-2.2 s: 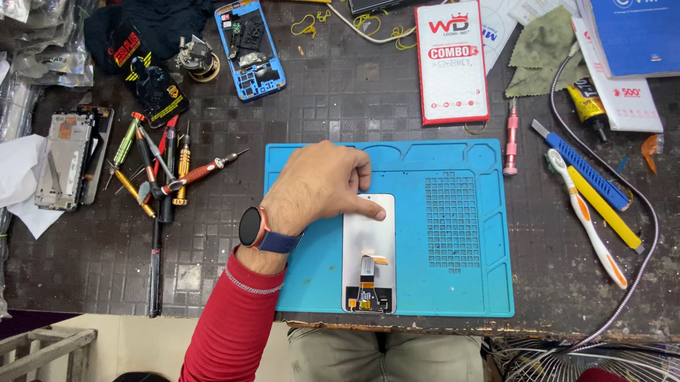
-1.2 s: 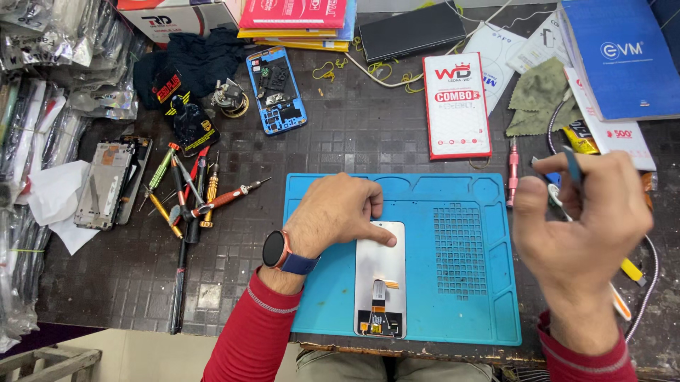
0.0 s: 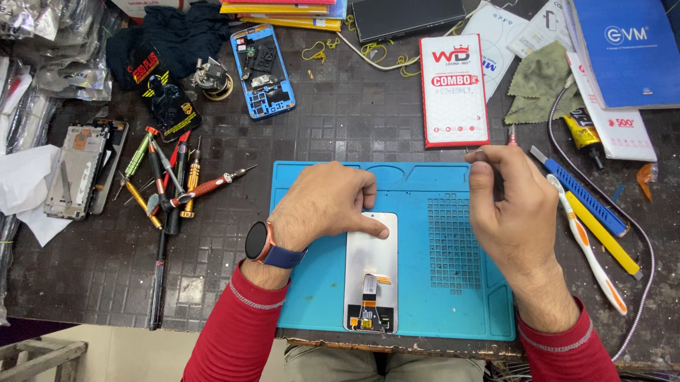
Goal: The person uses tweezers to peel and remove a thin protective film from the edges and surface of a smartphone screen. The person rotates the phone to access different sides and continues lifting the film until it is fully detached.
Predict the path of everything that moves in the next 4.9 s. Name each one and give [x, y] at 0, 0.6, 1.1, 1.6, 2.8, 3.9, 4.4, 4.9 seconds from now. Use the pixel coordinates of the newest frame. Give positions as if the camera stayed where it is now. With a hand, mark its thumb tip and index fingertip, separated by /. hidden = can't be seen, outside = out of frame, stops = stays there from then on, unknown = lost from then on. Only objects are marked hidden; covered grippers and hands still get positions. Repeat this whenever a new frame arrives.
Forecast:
smartphone display panel with flex cable: [371, 273] [371, 271] [371, 271] [370, 271] [384, 255] [405, 237] [410, 258] [409, 263]
metal tweezers: [476, 159] [475, 169] [473, 180] [468, 180] [404, 248] [433, 223] [434, 214] [519, 158]
left hand: [382, 239]/[361, 208] [383, 238]/[361, 207] [384, 237]/[361, 206] [383, 238]/[362, 206] [394, 201]/[365, 196] [393, 186]/[378, 145] [409, 237]/[417, 196] [402, 244]/[419, 207]
right hand: [478, 160]/[479, 157] [464, 166]/[466, 165] [452, 176]/[456, 174] [450, 178]/[454, 177] [391, 260]/[400, 247] [414, 232]/[420, 222] [415, 224]/[422, 208] [504, 163]/[496, 149]

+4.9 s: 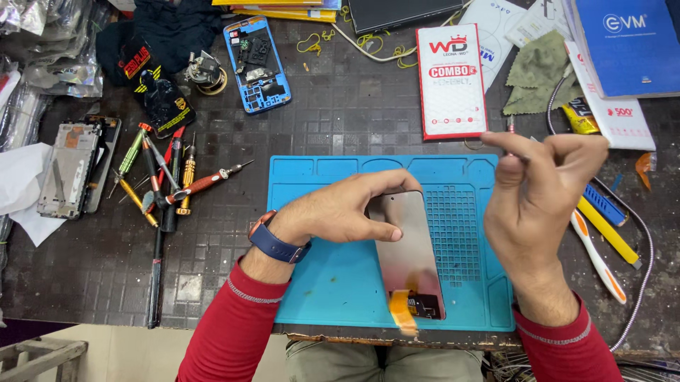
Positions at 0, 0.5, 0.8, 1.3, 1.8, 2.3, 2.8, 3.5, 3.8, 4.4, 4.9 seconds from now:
metal tweezers: [514, 149] [533, 172] [502, 168] [486, 163] [485, 161] [481, 162] [482, 159] [473, 166] [472, 165] [474, 164] [445, 206]
left hand: [399, 236]/[416, 200] [397, 240]/[404, 216] [401, 236]/[404, 215] [406, 229]/[411, 206] [400, 196]/[421, 206] [387, 204]/[410, 215] [390, 200]/[414, 213] [391, 207]/[410, 218] [387, 206]/[408, 217] [398, 208]/[413, 213] [400, 228]/[413, 209]
right hand: [500, 154]/[492, 140] [498, 159]/[526, 154] [497, 162]/[483, 164] [478, 160]/[474, 154] [479, 156]/[477, 151] [474, 159]/[474, 156] [479, 153]/[475, 152] [469, 159]/[466, 159] [470, 158]/[467, 158] [478, 154]/[469, 153] [427, 211]/[429, 221]

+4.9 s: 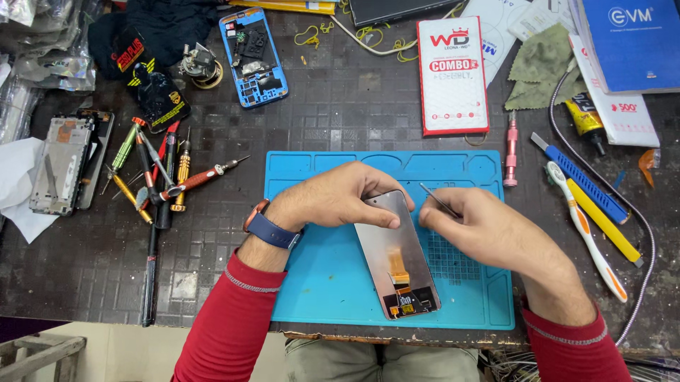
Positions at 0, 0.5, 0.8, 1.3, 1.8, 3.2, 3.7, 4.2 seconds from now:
smartphone display panel with flex cable: [395, 256] [396, 255] [396, 256] [397, 251] [398, 253] [402, 255] [390, 260] [383, 268]
metal tweezers: [444, 205] [438, 216] [441, 216] [438, 220] [437, 222] [454, 193] [516, 174] [522, 170]
left hand: [399, 227]/[411, 207] [399, 227]/[414, 204] [399, 228]/[412, 203] [399, 223]/[414, 201] [400, 225]/[415, 202] [403, 227]/[414, 206] [398, 246]/[400, 226] [390, 262]/[388, 247]
right hand: [426, 210]/[428, 219] [419, 228]/[423, 231] [423, 223]/[424, 228] [425, 238]/[424, 240] [423, 240]/[417, 244] [437, 215]/[445, 222] [530, 145]/[534, 176] [534, 139]/[533, 165]

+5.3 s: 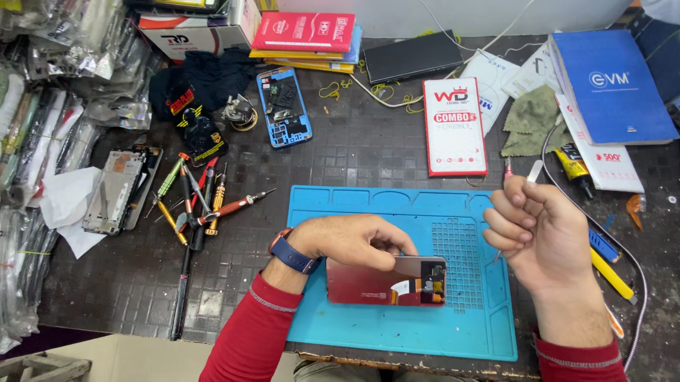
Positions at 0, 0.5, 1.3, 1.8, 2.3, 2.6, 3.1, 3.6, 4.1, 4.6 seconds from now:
smartphone display panel with flex cable: [386, 281] [405, 271] [399, 277] [400, 278] [391, 280] stops
metal tweezers: [520, 207] [510, 206] [467, 225] [470, 227] [464, 229] [465, 230] [464, 231] [469, 228] [463, 232] [464, 233]
left hand: [389, 267]/[414, 266] [413, 242]/[419, 239] [416, 262]/[409, 254] [415, 264]/[409, 257] [404, 272]/[402, 262] stops
right hand: [528, 182]/[526, 203] [501, 200]/[490, 207] [446, 234]/[440, 244] [449, 236]/[442, 244] [445, 248]/[441, 254] [443, 247]/[441, 255] [445, 252]/[446, 255] [444, 241]/[440, 246] [445, 251]/[445, 255] [449, 251]/[451, 252]

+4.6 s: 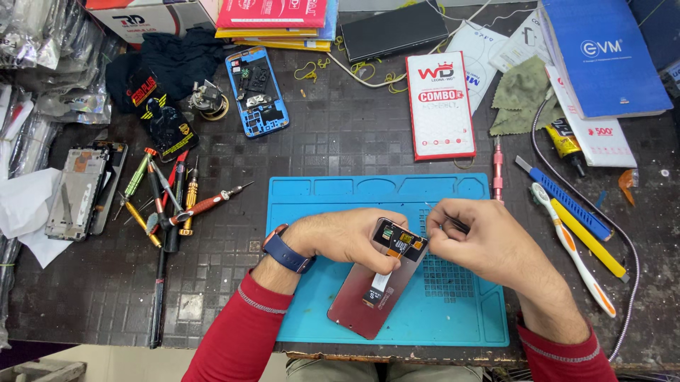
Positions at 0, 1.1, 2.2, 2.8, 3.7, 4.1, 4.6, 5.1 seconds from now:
smartphone display panel with flex cable: [377, 278] [378, 280] [381, 251] [387, 252] [391, 260] [392, 261] [390, 264] [391, 266]
metal tweezers: [454, 221] [480, 198] [462, 207] [455, 211] [450, 215] stops
left hand: [396, 269]/[395, 255] [397, 271]/[392, 257] [393, 227]/[393, 211] [397, 233]/[380, 217] [400, 239]/[396, 231] [401, 244]/[396, 237] [400, 247]/[396, 239] [402, 251]/[394, 242]
right hand: [438, 240]/[440, 241] [454, 196]/[459, 214] [439, 214]/[432, 217] [426, 223]/[425, 229] [426, 233]/[425, 237] [427, 237]/[432, 241] [429, 237]/[431, 238] [426, 223]/[428, 235]

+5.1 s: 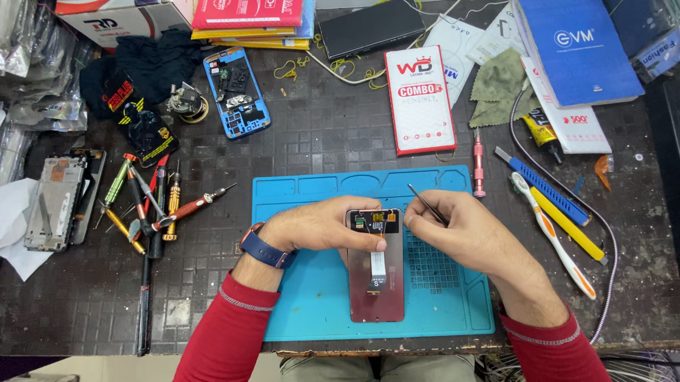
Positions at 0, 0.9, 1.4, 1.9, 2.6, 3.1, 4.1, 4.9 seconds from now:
smartphone display panel with flex cable: [376, 265] [379, 269] [379, 270] [370, 278] [365, 270] [368, 270] [370, 267] [358, 266]
metal tweezers: [430, 208] [433, 204] [434, 205] [434, 207] [435, 218] [438, 215] [440, 195] [429, 215]
left hand: [386, 250]/[379, 241] [388, 253]/[380, 242] [385, 253]/[379, 242] [382, 260]/[380, 248] [382, 259]/[389, 245] [384, 256]/[391, 242] [387, 251]/[395, 239] [389, 262]/[385, 255]
right hand: [408, 221]/[411, 232] [409, 212]/[409, 221] [410, 215]/[414, 223] [409, 220]/[409, 225] [419, 237]/[421, 246] [420, 229]/[419, 239] [439, 201]/[437, 213] [402, 231]/[401, 228]

